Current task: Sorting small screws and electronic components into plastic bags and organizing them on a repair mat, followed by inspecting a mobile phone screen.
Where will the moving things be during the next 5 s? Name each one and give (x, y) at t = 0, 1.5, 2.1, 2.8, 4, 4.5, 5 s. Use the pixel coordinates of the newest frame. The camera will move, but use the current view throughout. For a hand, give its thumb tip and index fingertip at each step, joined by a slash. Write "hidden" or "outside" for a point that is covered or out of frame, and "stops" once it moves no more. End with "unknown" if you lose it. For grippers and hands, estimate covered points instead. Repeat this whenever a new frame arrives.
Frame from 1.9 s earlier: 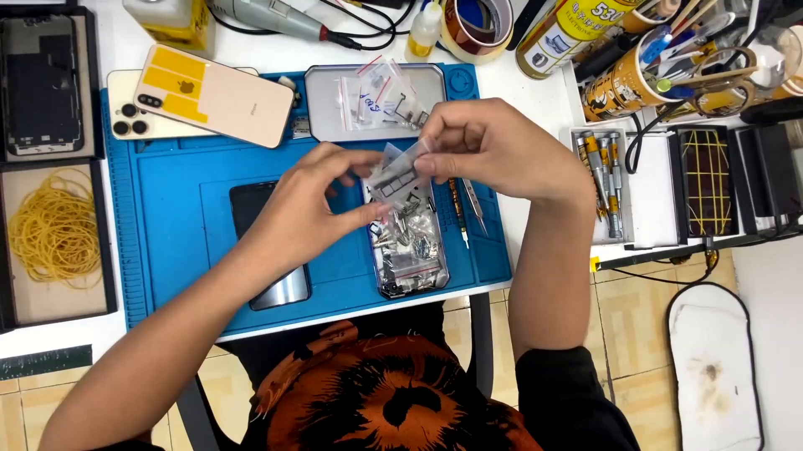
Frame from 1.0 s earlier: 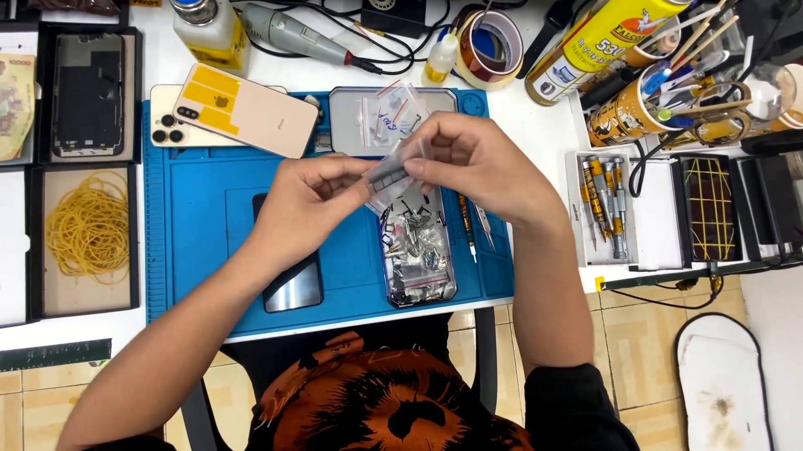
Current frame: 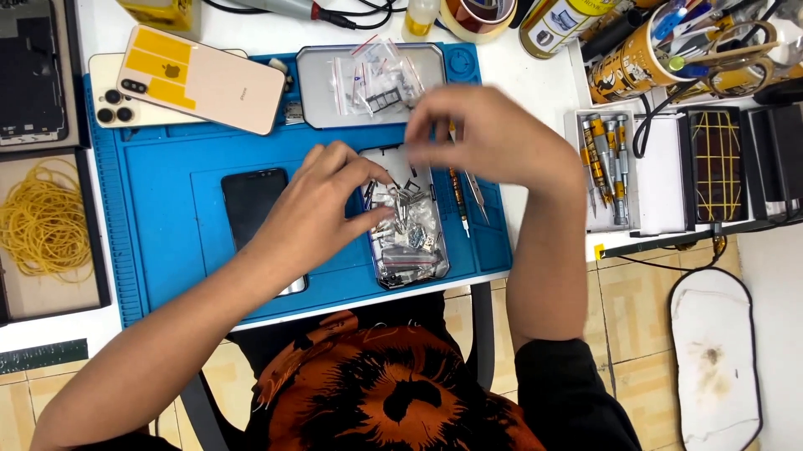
small clear bag of metal components: (414, 229) (380, 161) (369, 160) (363, 151) (352, 140) (342, 139) (336, 153)
left hand: (389, 217)/(386, 182) (368, 210)/(347, 101) (350, 200)/(334, 108) (339, 179)/(310, 114) (339, 177)/(331, 106) (308, 145)/(325, 121) (300, 139)/(281, 109)
right hand: (406, 161)/(410, 148) (396, 174)/(414, 157) (393, 176)/(388, 134) (384, 185)/(376, 124) (372, 146)/(366, 139) (366, 138)/(361, 132) (358, 166)/(354, 167)

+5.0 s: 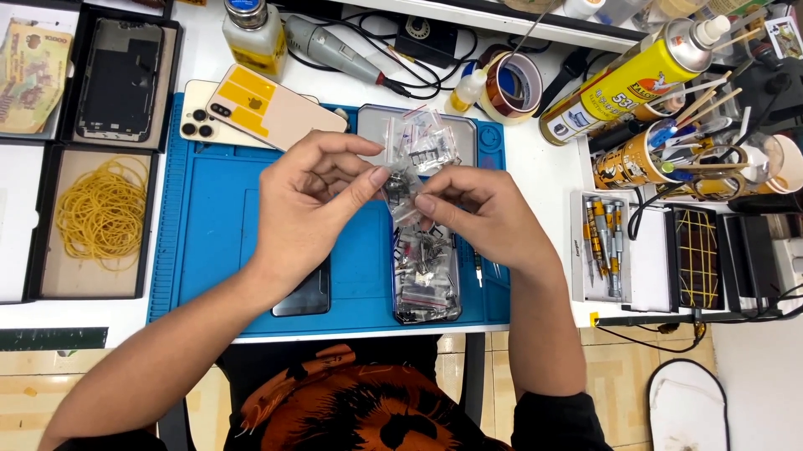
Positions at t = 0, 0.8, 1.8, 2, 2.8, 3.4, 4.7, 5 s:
small clear bag of metal components: (401, 193) (392, 202) (413, 185) (413, 185) (417, 188) (420, 176) (401, 188) (409, 193)
left hand: (387, 177)/(377, 152) (381, 173)/(370, 152) (403, 203)/(396, 155) (401, 204)/(400, 159) (398, 203)/(402, 163) (399, 211)/(405, 154) (398, 203)/(390, 156) (398, 203)/(401, 154)
right hand: (418, 206)/(414, 206) (420, 205)/(410, 201) (430, 188)/(431, 152) (428, 191)/(433, 165) (433, 190)/(438, 162) (437, 182)/(445, 154) (418, 202)/(423, 164) (426, 186)/(427, 178)

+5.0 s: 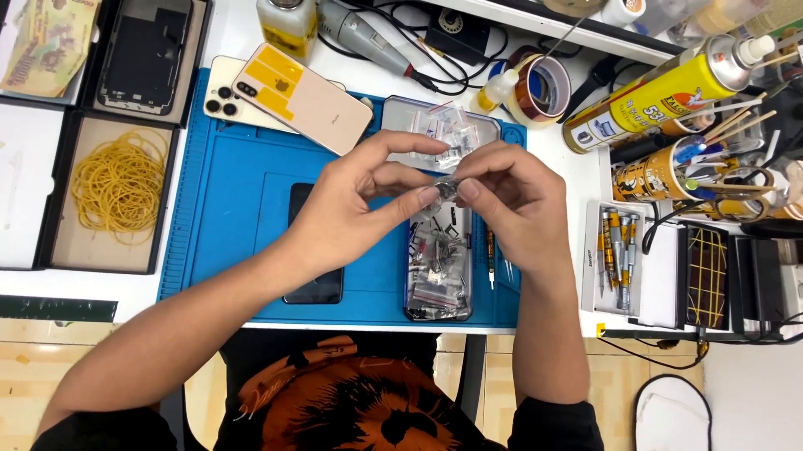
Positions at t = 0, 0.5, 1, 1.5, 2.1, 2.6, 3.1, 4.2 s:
small clear bag of metal components: (444, 189) (428, 194) (440, 184) (446, 184) (446, 182) (445, 181) (437, 184) (443, 202)
left hand: (434, 198)/(441, 149) (407, 160)/(446, 148) (441, 212)/(445, 168) (423, 184)/(438, 164) (428, 196)/(434, 167) (434, 206)/(432, 160) (429, 203)/(426, 158) (437, 226)/(429, 167)
right hand: (461, 183)/(461, 175) (457, 198)/(459, 175) (471, 185)/(470, 176) (468, 188)/(470, 173) (467, 188)/(469, 174) (470, 191)/(473, 173) (450, 209)/(454, 181) (452, 227)/(468, 203)

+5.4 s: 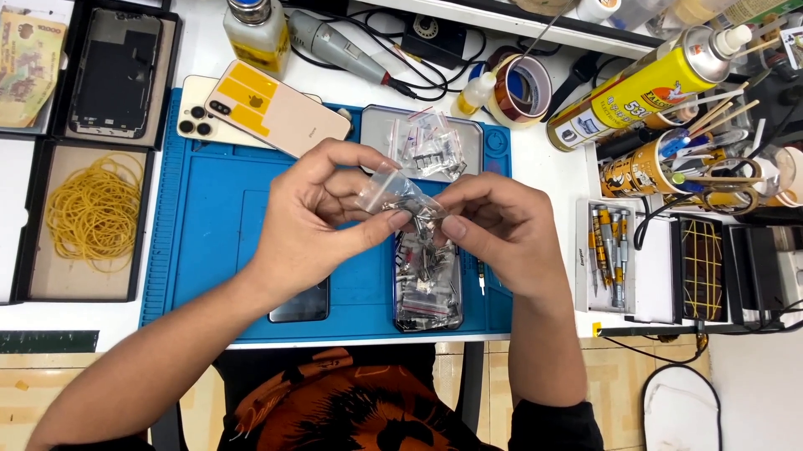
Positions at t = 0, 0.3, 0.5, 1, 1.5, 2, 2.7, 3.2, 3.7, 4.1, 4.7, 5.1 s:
small clear bag of metal components: (401, 200) (414, 175) (455, 145) (442, 160) (442, 160) (442, 160) (442, 160) (442, 160) hidden hidden hidden hidden
larger zip bag of metal pins: (427, 287) (427, 287) (427, 287) (427, 287) (434, 275) (440, 233) (416, 222) (416, 220) (459, 145) (452, 161) stops
small clear bag with red part: hidden hidden hidden (409, 257) (409, 257) (409, 257) (409, 257) (409, 257) (409, 257) (409, 257) (418, 242) (439, 228)
left hand: (406, 221)/(390, 169) (413, 217)/(388, 140) (399, 209)/(397, 198) (406, 289)/(412, 236) (408, 289)/(421, 222) (419, 219)/(421, 214) (422, 237)/(422, 188) (421, 237)/(421, 182) (412, 210)/(396, 178) (415, 296)/(412, 238) (419, 244)/(423, 239) (428, 239)/(433, 232)
right hand: (446, 223)/(441, 206) (452, 189)/(451, 181) (481, 145)/(474, 141) (487, 196)/(484, 188) (445, 276)/(462, 264) (474, 236)/(459, 236) (455, 234)/(443, 238) (454, 238)/(443, 252) (489, 156)/(487, 152) (461, 193)/(472, 191) (429, 245)/(426, 244) (452, 205)/(450, 200)

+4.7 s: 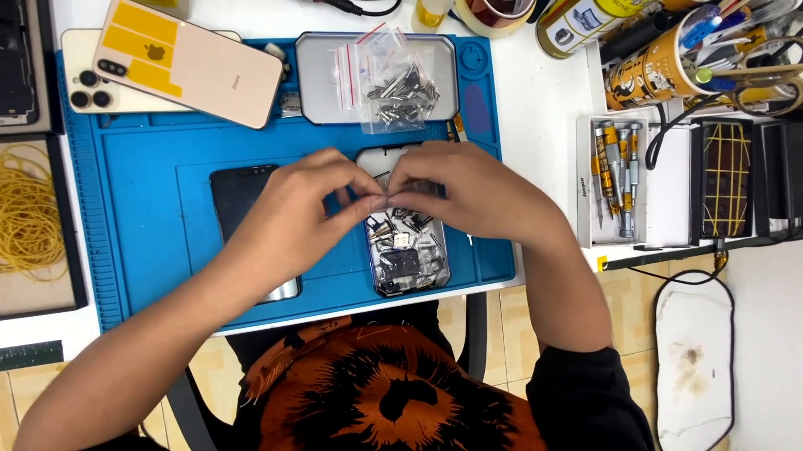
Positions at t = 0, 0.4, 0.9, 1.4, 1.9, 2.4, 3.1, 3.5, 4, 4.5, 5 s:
small clear bag with red part: (386, 199) (403, 183) (389, 157) (384, 159) (391, 82) (389, 83) (389, 83) (389, 83) (389, 83) hidden hidden
small clear bag with black SIM tray: (399, 262) (399, 262) (399, 262) (399, 262) (399, 262) (400, 230) (397, 173) (387, 183) (387, 183) (396, 66) (397, 56)
left hand: (380, 206)/(385, 199) (383, 203)/(390, 193) (368, 181)/(359, 163) (361, 175)/(371, 166) (398, 273)/(390, 220) (393, 229)/(392, 215) (367, 196)/(369, 170) (349, 180)/(367, 187) (349, 180)/(362, 189) (372, 202)/(335, 218) (328, 172)/(297, 188)
right hand: (393, 206)/(389, 205) (407, 156)/(405, 150) (421, 152)/(395, 135) (411, 154)/(399, 142) (409, 91)/(424, 42) (410, 200)/(409, 198) (430, 153)/(390, 141) (407, 197)/(392, 161) (411, 194)/(395, 160) (419, 85)/(427, 40) (386, 217)/(376, 178)

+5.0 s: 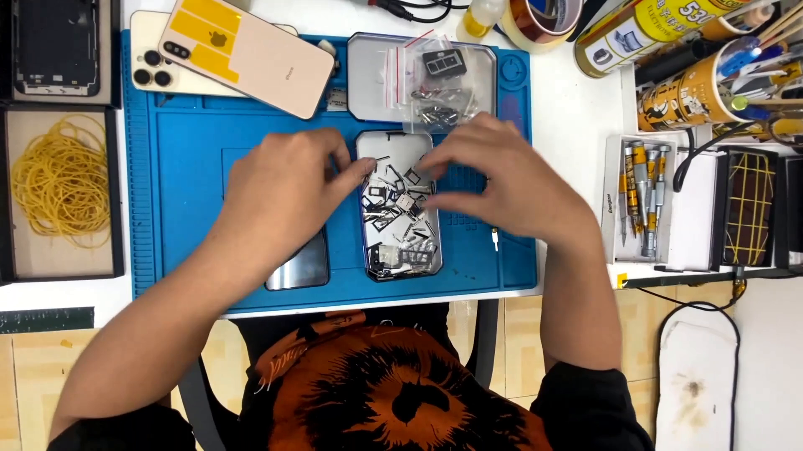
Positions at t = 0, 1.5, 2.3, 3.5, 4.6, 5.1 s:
black smartphone: (294, 223) (294, 223) (294, 223) (294, 223) (295, 181) (324, 134)
tiny metal phone part: hidden hidden (409, 144) (386, 150) (435, 126) (384, 137)
left hand: (372, 166)/(340, 178) (323, 123)/(298, 132) (329, 138)/(296, 146) (341, 173)/(272, 132) (306, 174)/(303, 170) (316, 104)/(304, 97)
right hand: (425, 213)/(418, 174) (385, 163)/(393, 166) (413, 146)/(415, 144) (407, 161)/(389, 147) (439, 134)/(437, 119) (386, 142)/(397, 86)

